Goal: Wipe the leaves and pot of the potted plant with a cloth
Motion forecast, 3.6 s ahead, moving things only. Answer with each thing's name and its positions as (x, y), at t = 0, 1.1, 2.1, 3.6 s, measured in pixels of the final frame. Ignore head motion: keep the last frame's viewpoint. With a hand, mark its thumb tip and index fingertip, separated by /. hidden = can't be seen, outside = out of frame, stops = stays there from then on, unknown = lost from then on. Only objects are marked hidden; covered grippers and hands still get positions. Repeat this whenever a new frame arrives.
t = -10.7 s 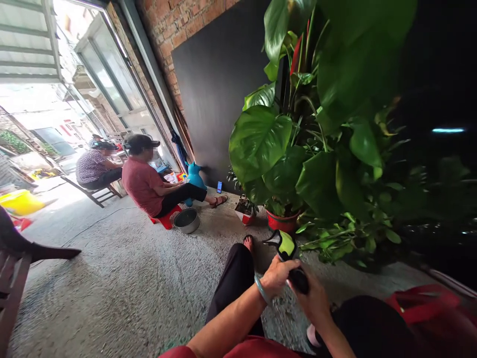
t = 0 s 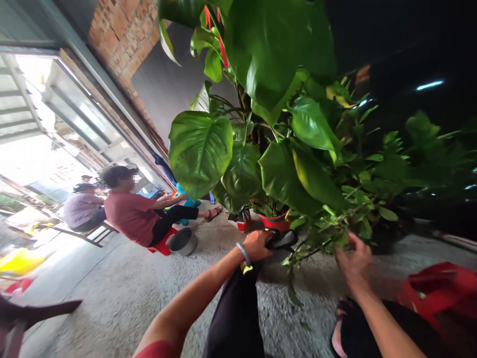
grey and yellow-green cloth: (274, 246) (273, 271) (296, 255) (263, 241)
left hand: (273, 254)/(278, 244) (274, 262)/(267, 260) (288, 259)/(299, 248) (260, 236)/(259, 231)
right hand: (331, 246)/(335, 240) (288, 258)/(288, 258) (317, 242)/(318, 245) (315, 248)/(318, 247)

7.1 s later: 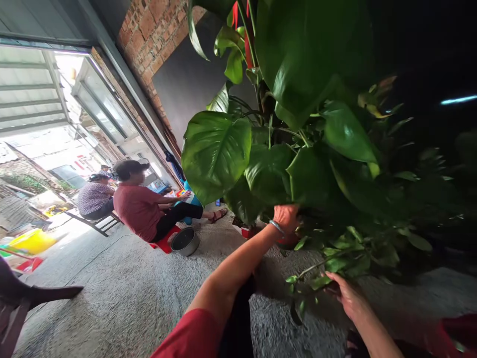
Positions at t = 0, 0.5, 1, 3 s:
grey and yellow-green cloth: (291, 232) (304, 214) (277, 273) (296, 242)
left hand: (294, 220)/(298, 212) (278, 219)/(293, 199) (270, 273)/(278, 259) (290, 236)/(296, 222)

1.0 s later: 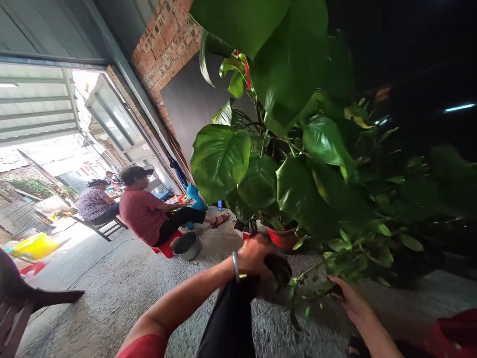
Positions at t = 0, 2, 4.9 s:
grey and yellow-green cloth: (276, 270) (294, 241) (269, 261)
left hand: (270, 270)/(277, 257) (289, 236)/(294, 223) (262, 258)/(266, 250)

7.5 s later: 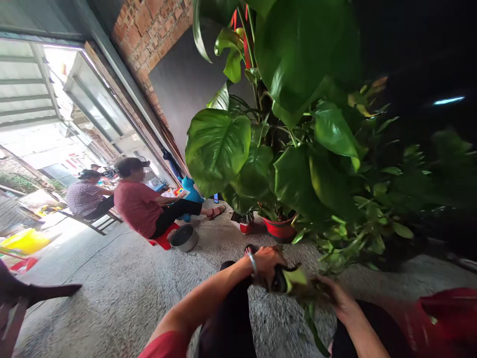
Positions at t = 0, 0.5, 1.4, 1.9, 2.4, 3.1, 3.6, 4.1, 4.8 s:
grey and yellow-green cloth: (288, 279) (284, 255) (279, 218) (288, 239) (280, 261) (241, 197) (260, 235) (270, 252) (313, 243)

